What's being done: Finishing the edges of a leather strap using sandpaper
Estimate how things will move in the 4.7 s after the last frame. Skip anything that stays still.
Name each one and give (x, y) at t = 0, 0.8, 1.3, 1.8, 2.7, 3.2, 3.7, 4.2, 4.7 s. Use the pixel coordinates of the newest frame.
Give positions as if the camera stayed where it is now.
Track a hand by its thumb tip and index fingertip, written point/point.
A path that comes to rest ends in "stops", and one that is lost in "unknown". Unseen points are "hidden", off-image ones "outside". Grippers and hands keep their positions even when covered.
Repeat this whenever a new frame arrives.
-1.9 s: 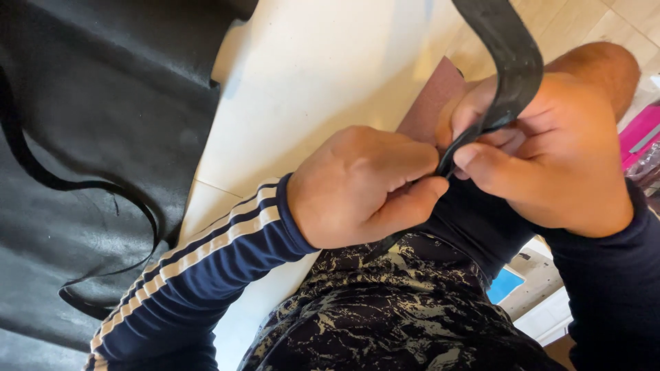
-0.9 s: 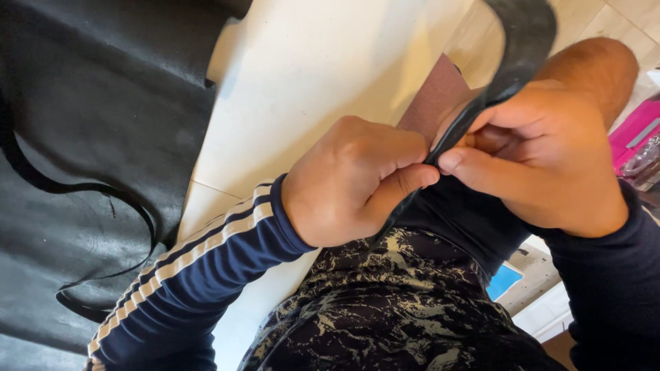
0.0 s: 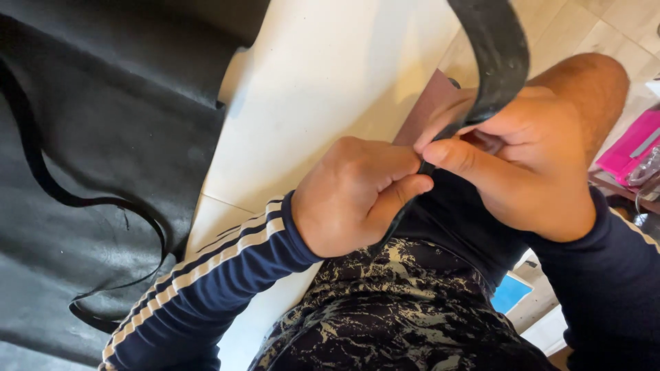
black leather strap with wide section: (493, 91) (444, 121) (448, 118) (454, 119) (438, 115) (449, 116) (443, 112) (432, 100) (421, 113)
left hand: (426, 179)/(388, 193) (418, 166)/(431, 186) (429, 165)/(431, 178) (428, 168)/(430, 146) (414, 164)/(403, 176) (427, 160)/(419, 165) (424, 153)/(410, 167) (422, 143)/(417, 146) (413, 150)/(409, 162)
right hand: (426, 149)/(424, 145) (410, 196)/(435, 208) (467, 160)/(451, 139) (450, 162)/(436, 157) (436, 155)/(431, 158) (439, 158)/(432, 159) (432, 157)/(429, 170) (420, 143)/(431, 165) (429, 168)/(447, 187)

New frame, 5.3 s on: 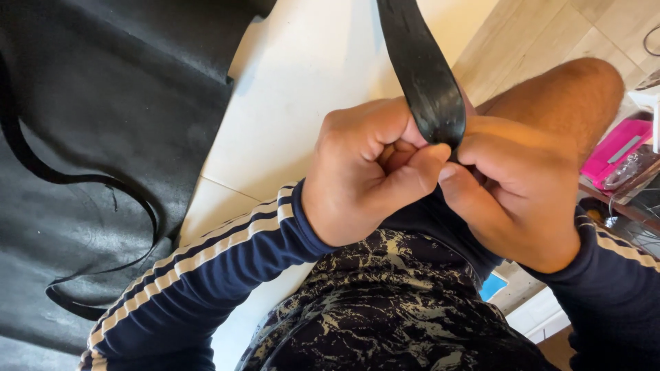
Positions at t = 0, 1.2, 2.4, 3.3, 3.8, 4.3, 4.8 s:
black leather strap with wide section: (435, 101) (431, 104) (442, 95) (449, 77) (461, 80) (466, 81) (507, 81)
left hand: (442, 148)/(406, 172) (440, 151)/(410, 172) (435, 135)/(405, 166) (430, 115)/(411, 141) (433, 123)/(422, 153) (439, 126)/(427, 153) (465, 161)/(438, 153)
right hand: (443, 156)/(466, 189) (435, 160)/(463, 199) (435, 156)/(439, 175) (453, 140)/(444, 162) (454, 138)/(456, 162) (446, 139)/(448, 151) (487, 102)/(476, 107)

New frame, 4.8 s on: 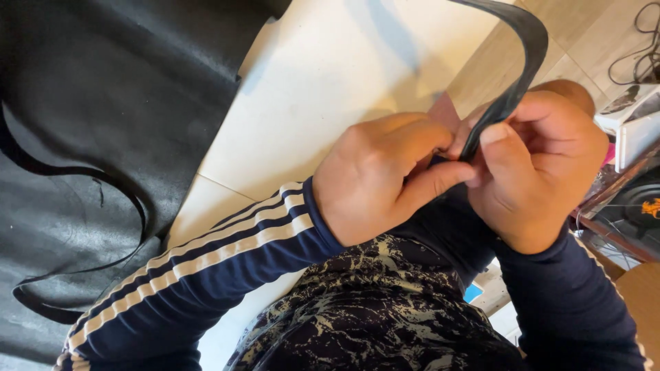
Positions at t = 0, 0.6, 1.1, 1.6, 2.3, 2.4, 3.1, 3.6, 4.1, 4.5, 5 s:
black leather strap with wide section: (510, 98) (493, 107) (514, 105) (517, 101) (523, 115) (517, 111) (513, 104) (521, 62) (475, 112) (437, 141) (432, 133)
left hand: (471, 170)/(445, 161) (463, 180)/(437, 194) (468, 182)/(445, 191) (470, 168)/(434, 187) (468, 172)/(414, 192) (468, 175)/(416, 193) (473, 175)/(422, 195) (474, 163)/(468, 136) (464, 172)/(448, 185) (432, 204)/(435, 205) (418, 192)/(399, 206)
right hand: (489, 117)/(478, 121) (486, 130)/(465, 122) (486, 131)/(484, 124) (475, 147)/(467, 134) (467, 146)/(469, 147) (472, 150)/(464, 141) (478, 146)/(478, 145) (509, 97)/(513, 100) (471, 160)/(469, 162) (442, 202)/(450, 204) (424, 206)/(438, 213)

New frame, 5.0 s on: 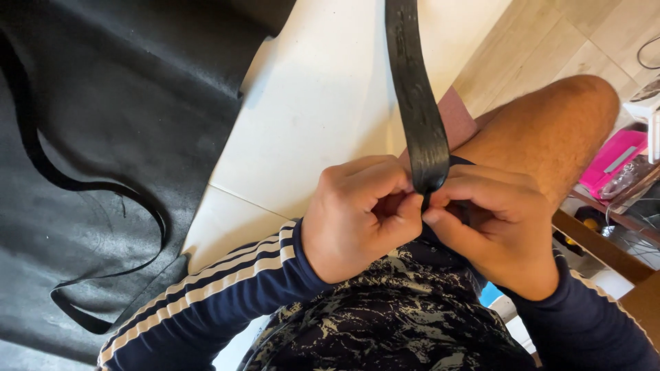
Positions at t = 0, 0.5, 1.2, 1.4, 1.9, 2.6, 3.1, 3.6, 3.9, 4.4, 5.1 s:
black leather strap with wide section: (425, 134) (436, 134) (445, 129) (443, 133) (423, 140) (434, 133) (424, 144) (421, 148) (419, 145) (417, 142) (429, 141)
left hand: (412, 193)/(393, 208) (410, 191)/(396, 202) (429, 188)/(418, 193) (433, 198)/(414, 205) (420, 211)/(413, 227) (417, 208)/(411, 221) (413, 215)/(392, 222) (414, 222)/(396, 226) (414, 220)/(390, 226) (411, 216)/(382, 228) (402, 202)/(382, 213)
right hand: (421, 207)/(435, 213) (418, 199)/(441, 225) (418, 205)/(440, 222) (416, 220)/(451, 242) (430, 219)/(422, 229) (422, 218)/(428, 231) (426, 218)/(425, 202) (426, 219)/(424, 216) (420, 220)/(417, 212) (419, 208)/(430, 219) (421, 214)/(419, 199)

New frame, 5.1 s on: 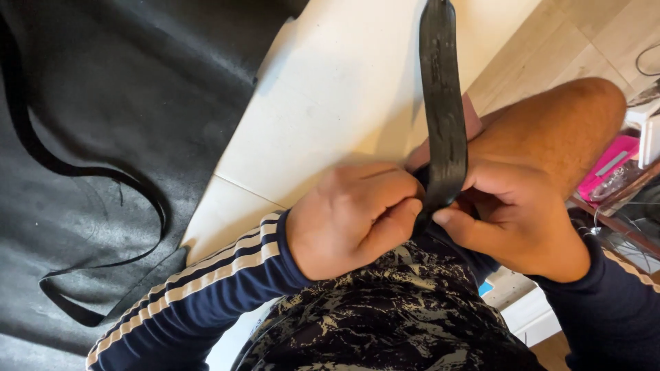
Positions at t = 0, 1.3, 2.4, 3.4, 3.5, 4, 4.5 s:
black leather strap with wide section: (447, 139) (422, 132) (435, 124) (428, 117) (431, 118) (438, 130) (438, 134)
left hand: (418, 201)/(396, 212) (424, 207)/(407, 211) (419, 194)/(424, 185) (414, 188)/(417, 181) (415, 189)/(423, 179) (427, 208)/(422, 221) (426, 207)/(412, 212)
right hand: (432, 213)/(430, 198) (422, 212)/(432, 204) (415, 196)/(432, 215) (406, 204)/(406, 210) (408, 204)/(409, 213) (450, 194)/(434, 201) (445, 201)/(434, 197)

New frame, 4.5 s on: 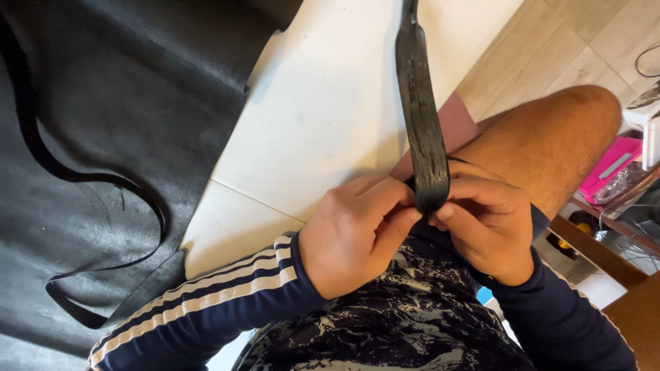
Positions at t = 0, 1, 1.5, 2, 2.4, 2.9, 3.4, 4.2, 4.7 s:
black leather strap with wide section: (425, 139) (427, 137) (430, 136) (430, 137) (421, 140) (430, 141) (440, 138) (447, 138) (448, 137)
left hand: (414, 210)/(401, 215) (417, 205)/(430, 190) (415, 206)/(406, 224) (413, 211)/(386, 219) (407, 212)/(382, 218) (412, 216)/(373, 227) (418, 214)/(386, 226) (415, 217)/(386, 231) (419, 222)/(392, 235)
right hand: (434, 203)/(424, 200) (431, 215)/(431, 201) (432, 214)/(432, 207) (421, 210)/(425, 216) (416, 209)/(416, 204) (419, 210)/(420, 214) (434, 203)/(429, 194) (427, 209)/(432, 217) (432, 203)/(440, 214)

